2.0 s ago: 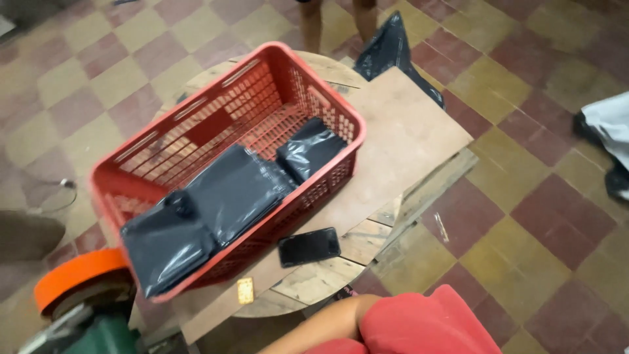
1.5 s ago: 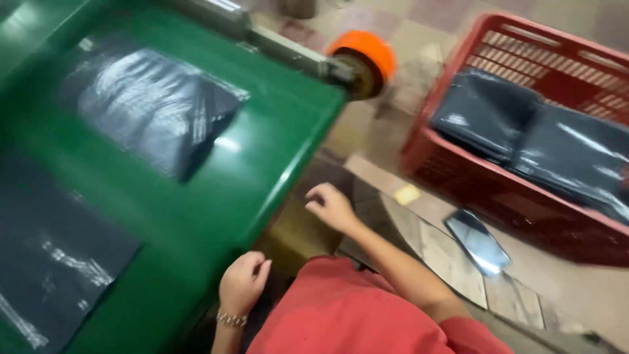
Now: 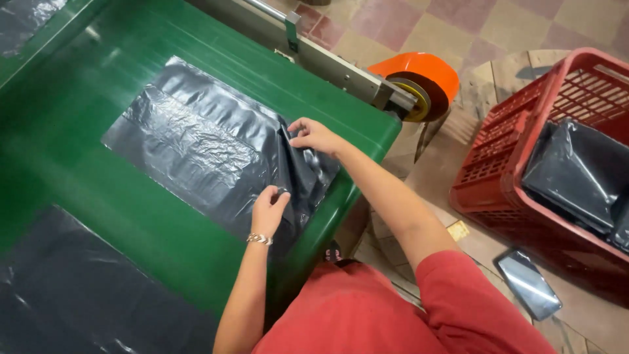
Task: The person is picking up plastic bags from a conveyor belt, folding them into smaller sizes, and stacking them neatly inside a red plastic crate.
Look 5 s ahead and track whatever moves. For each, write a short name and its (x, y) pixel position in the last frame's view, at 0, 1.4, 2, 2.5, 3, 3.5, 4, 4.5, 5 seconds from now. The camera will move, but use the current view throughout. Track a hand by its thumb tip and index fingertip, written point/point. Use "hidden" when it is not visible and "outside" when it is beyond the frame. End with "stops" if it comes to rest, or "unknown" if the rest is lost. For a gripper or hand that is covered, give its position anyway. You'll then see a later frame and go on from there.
black plastic bag: (221, 152) (214, 146) (208, 157) (228, 175) (236, 178) (236, 179) (230, 190) (246, 191) (250, 201)
left hand: (287, 194)/(280, 193) (316, 186)/(299, 157) (329, 197)/(297, 161) (273, 280)/(267, 272) (175, 189)/(169, 190) (173, 188)/(161, 191) (167, 234)/(200, 208) (225, 215)/(200, 209) (260, 243)/(228, 221)
right hand: (289, 143)/(289, 128) (308, 163)/(328, 144) (304, 156)/(316, 146) (325, 155)/(321, 153) (252, 122)/(258, 119) (235, 133)/(229, 111) (269, 155)/(262, 155) (273, 203)/(261, 180) (269, 182)/(262, 148)

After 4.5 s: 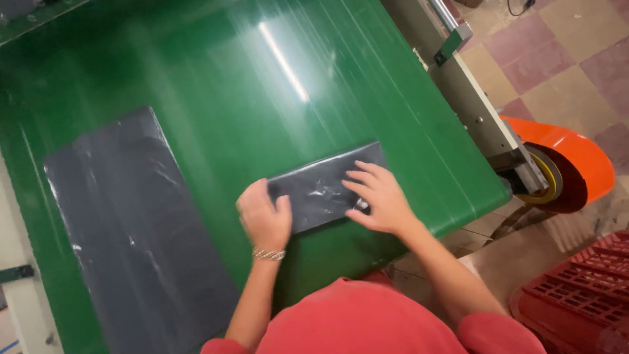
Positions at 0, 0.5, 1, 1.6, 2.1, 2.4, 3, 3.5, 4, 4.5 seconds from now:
black plastic bag: (324, 189) (319, 194) (337, 206) (350, 196) (345, 197) stops
black plastic bag: (138, 236) (138, 236) (138, 236) (138, 236) (87, 276) (85, 281) (78, 281) (119, 250) (145, 207) (120, 218)
left hand: (289, 194)/(271, 179) (305, 234)/(287, 200) (328, 243)/(326, 245) (326, 186)/(313, 191) (245, 337)/(212, 309) (217, 314)/(212, 304) outside/(142, 344) (89, 269)/(87, 265) (83, 210)/(95, 211) (111, 266)/(115, 264)
right hand: (343, 213)/(341, 183) (343, 183)/(354, 148) (330, 258)/(315, 247) (379, 203)/(378, 198) (250, 287)/(244, 277) (228, 298)/(219, 276) (196, 299)/(191, 306) (217, 223)/(216, 219) (194, 168)/(205, 159) (210, 211)/(212, 189)

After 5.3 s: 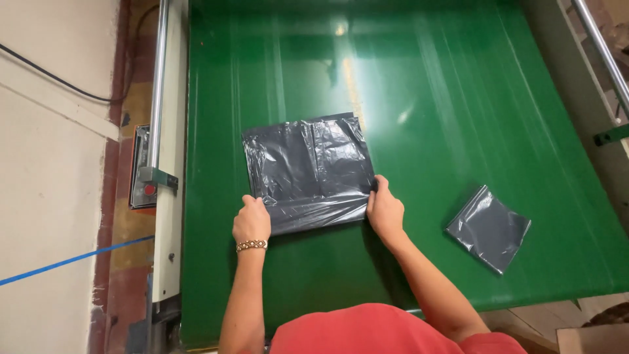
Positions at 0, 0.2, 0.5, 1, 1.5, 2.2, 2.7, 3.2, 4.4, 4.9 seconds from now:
black plastic bag: (488, 229) (488, 229) (488, 229) (488, 229) (488, 229) (488, 229) (488, 229) (488, 229) (517, 256) outside
black plastic bag: (309, 174) (309, 176) (307, 179) (311, 182) (306, 204) (312, 209) (334, 222) (332, 219) (483, 235) outside
left hand: (259, 200)/(254, 205) (263, 200)/(251, 202) (260, 214)/(246, 203) (334, 206)/(321, 181) (224, 179)/(261, 184) (279, 246)/(274, 246) (311, 203)/(315, 225) (322, 214)/(309, 211) (499, 232)/(497, 223) outside
right hand: (372, 194)/(376, 179) (373, 191)/(375, 174) (373, 192)/(373, 178) (331, 139)/(337, 123) (356, 203)/(350, 200) (346, 247)/(336, 230) (348, 249)/(342, 254) (349, 243)/(348, 238) (524, 250)/(568, 216) outside

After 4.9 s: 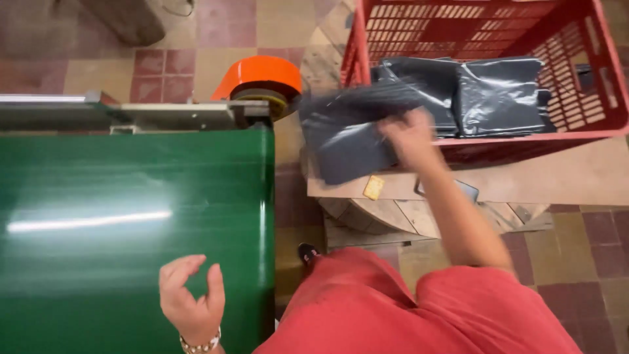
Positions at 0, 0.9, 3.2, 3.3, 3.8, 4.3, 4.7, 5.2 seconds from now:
black plastic bag: (356, 136) outside hidden hidden hidden hidden hidden hidden
black plastic bag: (362, 128) outside hidden hidden hidden hidden hidden hidden
left hand: (212, 266)/(198, 263) (381, 283)/(378, 279) (429, 336)/(439, 322) outside outside outside outside outside
right hand: (381, 127)/(381, 119) outside (418, 332)/(418, 327) (383, 351)/(379, 347) outside outside outside outside

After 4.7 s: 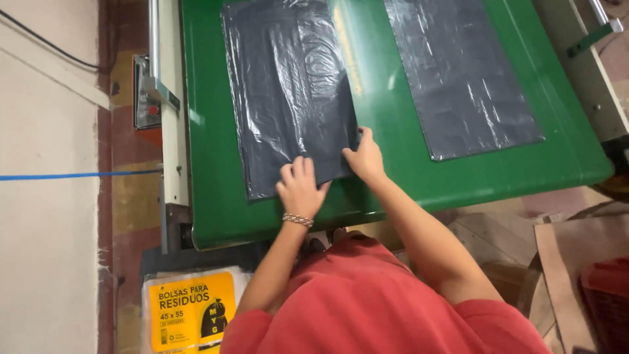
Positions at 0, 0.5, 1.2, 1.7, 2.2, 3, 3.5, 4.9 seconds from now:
black plastic bag: (290, 96) (304, 117) (283, 89) (285, 97) (284, 107) (287, 116) (288, 123) (313, 139)
black plastic bag: (460, 75) (460, 75) (460, 75) (460, 75) (460, 75) (460, 75) (460, 75) (443, 67)
left hand: (325, 185)/(309, 160) (264, 218)/(271, 209) (236, 60)/(227, 59) (281, 73)/(278, 75) (201, 96)/(231, 98) (286, 123)/(278, 100) (240, 150)/(239, 152) (466, 164)/(461, 133)
right hand: (347, 150)/(360, 131) (371, 186)/(379, 159) (322, 43)/(329, 48) (314, 55)/(316, 50) (336, 119)/(328, 109) (270, 135)/(277, 101) (283, 149)/(279, 115) (508, 130)/(526, 133)

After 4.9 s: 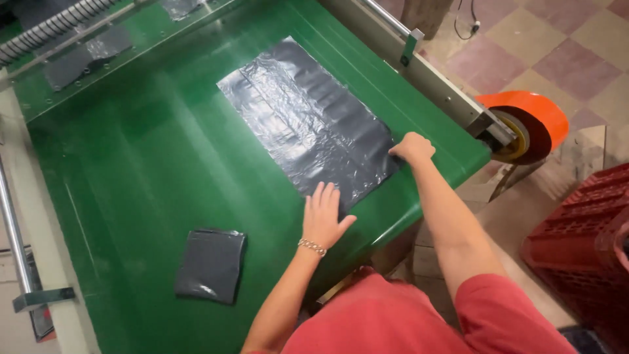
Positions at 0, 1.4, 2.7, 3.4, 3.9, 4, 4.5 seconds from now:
black plastic bag: (310, 123) (311, 160) (314, 167) (326, 169) (339, 162) (318, 184) (232, 244)
left hand: (353, 219)/(334, 192) (248, 134)/(243, 133) (292, 200)/(289, 200) (299, 153)/(298, 166) (311, 174)/(302, 169) (283, 196)/(272, 195) (195, 248)/(181, 250)
right hand: (389, 153)/(406, 147) (315, 102)/(317, 84) (348, 170)/(335, 157) (342, 173)/(337, 169) (335, 179)/(340, 168) (312, 191)/(318, 177) (225, 256)/(231, 242)

